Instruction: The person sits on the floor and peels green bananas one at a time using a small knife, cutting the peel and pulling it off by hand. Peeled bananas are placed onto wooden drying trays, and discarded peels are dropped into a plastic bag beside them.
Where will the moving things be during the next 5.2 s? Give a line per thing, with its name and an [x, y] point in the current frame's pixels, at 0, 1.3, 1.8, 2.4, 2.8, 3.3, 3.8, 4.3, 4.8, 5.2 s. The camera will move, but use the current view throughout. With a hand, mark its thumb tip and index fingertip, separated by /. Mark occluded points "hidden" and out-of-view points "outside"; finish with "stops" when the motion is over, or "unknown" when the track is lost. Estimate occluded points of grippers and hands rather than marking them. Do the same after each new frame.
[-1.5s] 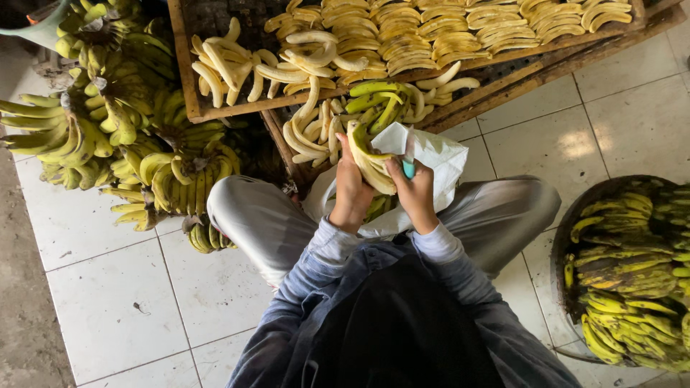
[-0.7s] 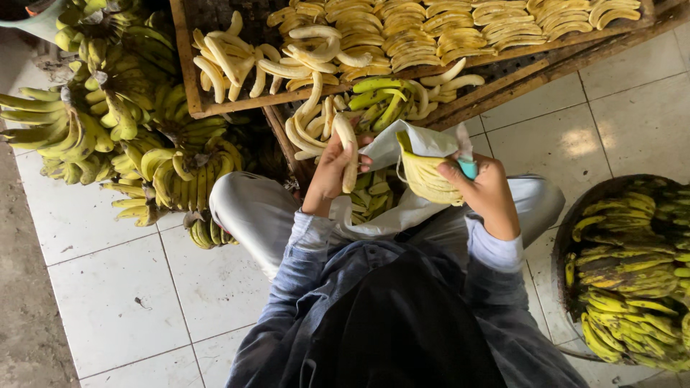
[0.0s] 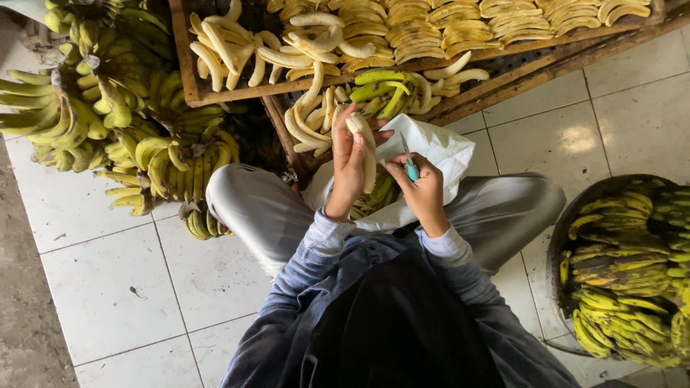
small knife with teal handle: [410, 166] [371, 167] [394, 114] [413, 72] [379, 71] [366, 90] [413, 145] [416, 156] [424, 182] [411, 188]
banana: [367, 149] [356, 158] [368, 164] [308, 73] [295, 50] stops
banana: [367, 92] [367, 92] [367, 92] [367, 92] [367, 92] [370, 107] [391, 132] [409, 151] [395, 180] [333, 187]
left hand: [359, 134]/[357, 105] [326, 131]/[333, 114] [350, 135]/[362, 124] [293, 50]/[296, 43] [311, 80]/[301, 71] [346, 117]/[329, 104] [389, 149]/[385, 114] [394, 159]/[392, 134] [389, 174]/[393, 163] [348, 200]/[321, 156]
right hand: [390, 164]/[393, 162] [378, 183]/[371, 157] [375, 151]/[368, 127] [393, 73]/[410, 66] [362, 82]/[372, 68] [361, 103]/[359, 83] [416, 153]/[425, 117] [412, 162]/[433, 140] [434, 178]/[420, 171] [421, 185]/[415, 184]

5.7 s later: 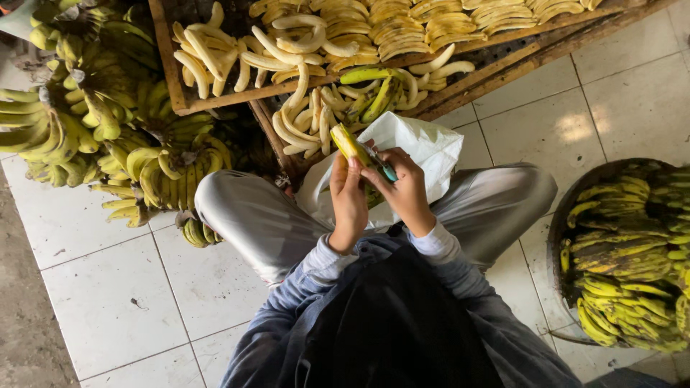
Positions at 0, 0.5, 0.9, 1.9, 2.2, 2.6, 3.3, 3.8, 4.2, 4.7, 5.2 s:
small knife with teal handle: [385, 168] [399, 148] [400, 144] [465, 165] [409, 170] [384, 187] [391, 190] [379, 173] [381, 154] [384, 130] [370, 161]
banana: [351, 149] [363, 154] [363, 153] [331, 151] [323, 148] [338, 142] [350, 132] [354, 146] [361, 157] [359, 163] [346, 152]
left hand: [351, 159]/[355, 141] [330, 147]/[357, 133] [358, 152]/[349, 138] [313, 140]/[319, 124] [300, 144]/[289, 119] [308, 116]/[312, 99] [321, 102]/[330, 82] [326, 111]/[341, 96] [340, 120]/[355, 111] [351, 126]/[372, 120] [350, 117]/[377, 103]
right hand: [364, 168]/[376, 158] [382, 151]/[379, 152] [385, 149]/[384, 147] [436, 161]/[434, 156] [397, 172]/[401, 160] [380, 191]/[382, 159] [394, 195]/[392, 171] [379, 176]/[376, 149] [378, 159]/[370, 129] [384, 136]/[377, 103] [365, 157]/[361, 143]

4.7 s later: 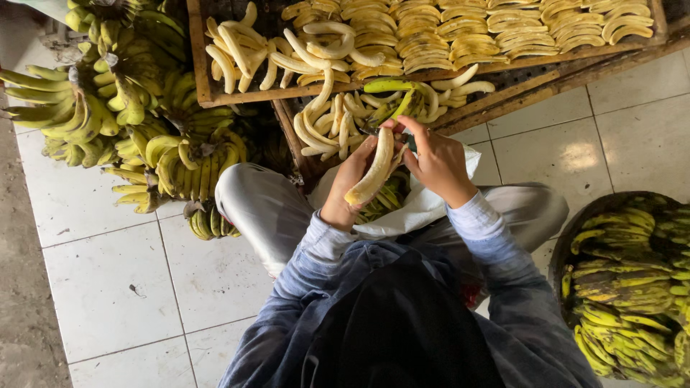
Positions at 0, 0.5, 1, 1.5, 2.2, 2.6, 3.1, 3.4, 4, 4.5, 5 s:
small knife with teal handle: [405, 140] [390, 168] [422, 181] [409, 93] [421, 138] [417, 162] [414, 164] [417, 182] [402, 189] [408, 176] [401, 176]
banana: [377, 170] [368, 159] [347, 132] [307, 35] [297, 19] stops
banana: [388, 85] [388, 85] [388, 85] [387, 85] [407, 111] [414, 142] [417, 159] [398, 179] [363, 153] [383, 170] [387, 156]
left hand: [371, 134]/[392, 130] [372, 124]/[400, 113] [343, 107]/[356, 98] [271, 5]/[235, 3] [405, 151]/[396, 106] [397, 164]/[399, 122] [404, 171]/[406, 143] [391, 184]/[393, 163] [352, 168]/[347, 146] [357, 160]/[376, 157] [392, 172]/[383, 154]
right hand: [404, 145]/[402, 113] [385, 165]/[383, 151] [407, 188]/[412, 179] [397, 97]/[405, 88] [399, 147]/[403, 113] [423, 172]/[434, 138] [419, 172]/[431, 150] [419, 191]/[418, 176] [407, 193]/[403, 192] [395, 170]/[397, 173] [399, 169]/[404, 167]

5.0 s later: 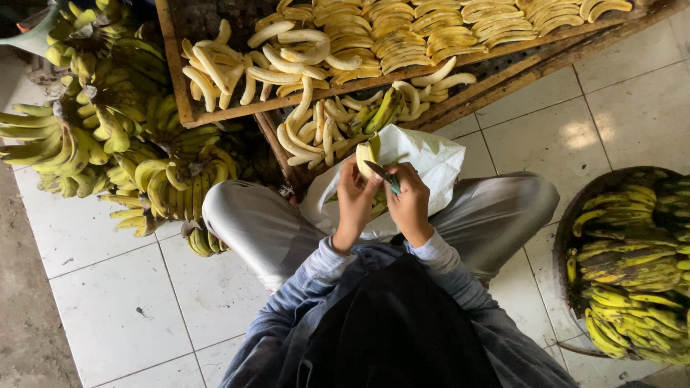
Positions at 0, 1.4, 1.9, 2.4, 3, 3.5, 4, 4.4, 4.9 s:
small knife with teal handle: [387, 178] [398, 192] [384, 205] [383, 195] [376, 149] [371, 114] [361, 140] [428, 70] [389, 101]
banana: [368, 161] [340, 160] [349, 157] [358, 169] [359, 170] [348, 168] [339, 164] [319, 98] [288, 34]
left hand: [378, 174]/[368, 157] [306, 137]/[313, 127] [312, 127]/[327, 114] [326, 135]/[342, 125] [336, 138]/[350, 133] [345, 133]/[364, 127] [349, 141]/[363, 130] [312, 80]/[312, 71] [303, 49]/[273, 31]
right hand: [384, 171]/[390, 169] [397, 201]/[399, 178] [388, 212]/[384, 188] [384, 201]/[379, 174] [370, 168]/[363, 142] [376, 124]/[377, 100] [366, 142]/[358, 133] [405, 75]/[410, 74] [375, 110]/[401, 92]

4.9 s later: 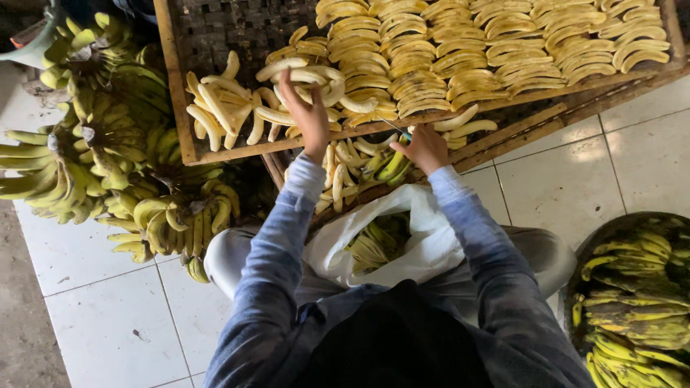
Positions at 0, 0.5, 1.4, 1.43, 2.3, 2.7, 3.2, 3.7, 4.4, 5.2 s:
small knife with teal handle: [402, 134] [401, 164] [403, 236] [403, 237] [425, 229] [409, 239] [519, 265] [422, 229] [428, 207] [427, 226]
banana: [394, 164] [377, 163] [363, 208] [363, 208] [372, 212] [372, 225] [383, 234] [393, 214] [387, 212] [366, 215]
left hand: [315, 81]/[284, 63] [388, 184]/[373, 152] [351, 192]/[357, 187] [351, 193]/[356, 187] [344, 201]/[366, 182] [356, 188]/[393, 204] [385, 232]/[396, 222] [390, 214]/[387, 191] [357, 200]/[383, 186] [370, 199]/[369, 182]
right hand: [387, 142]/[415, 124] [379, 167]/[390, 145] [404, 242]/[420, 212] [405, 243]/[420, 213] [425, 238]/[424, 212] [424, 249]/[417, 227] [518, 273]/[517, 243] [392, 229]/[407, 211] [409, 202]/[407, 205] [400, 229]/[412, 207]

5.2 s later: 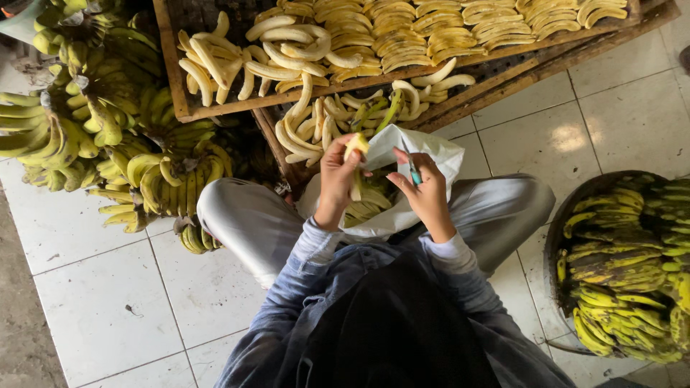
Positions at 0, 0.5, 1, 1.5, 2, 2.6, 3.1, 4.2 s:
small knife with teal handle: [413, 169] [412, 170] [441, 176] [402, 179] [379, 191] [376, 190] hidden [405, 76]
banana: [355, 162] [370, 184] [359, 147] [364, 152] [339, 143] [348, 158] [353, 159] [349, 111]
left hand: [358, 150]/[357, 136] [370, 165]/[386, 153] [357, 148]/[367, 133] [370, 141]/[344, 123] [302, 125]/[310, 114] [307, 129]/[321, 120] [324, 126]/[341, 126] [336, 81]/[354, 70]
right hand: [388, 174]/[398, 151] [383, 166]/[393, 153] [410, 164]/[419, 154] [380, 187]/[384, 160] [384, 200]/[380, 174] [377, 193]/[373, 166] [369, 164]/[360, 139] [390, 79]/[409, 68]

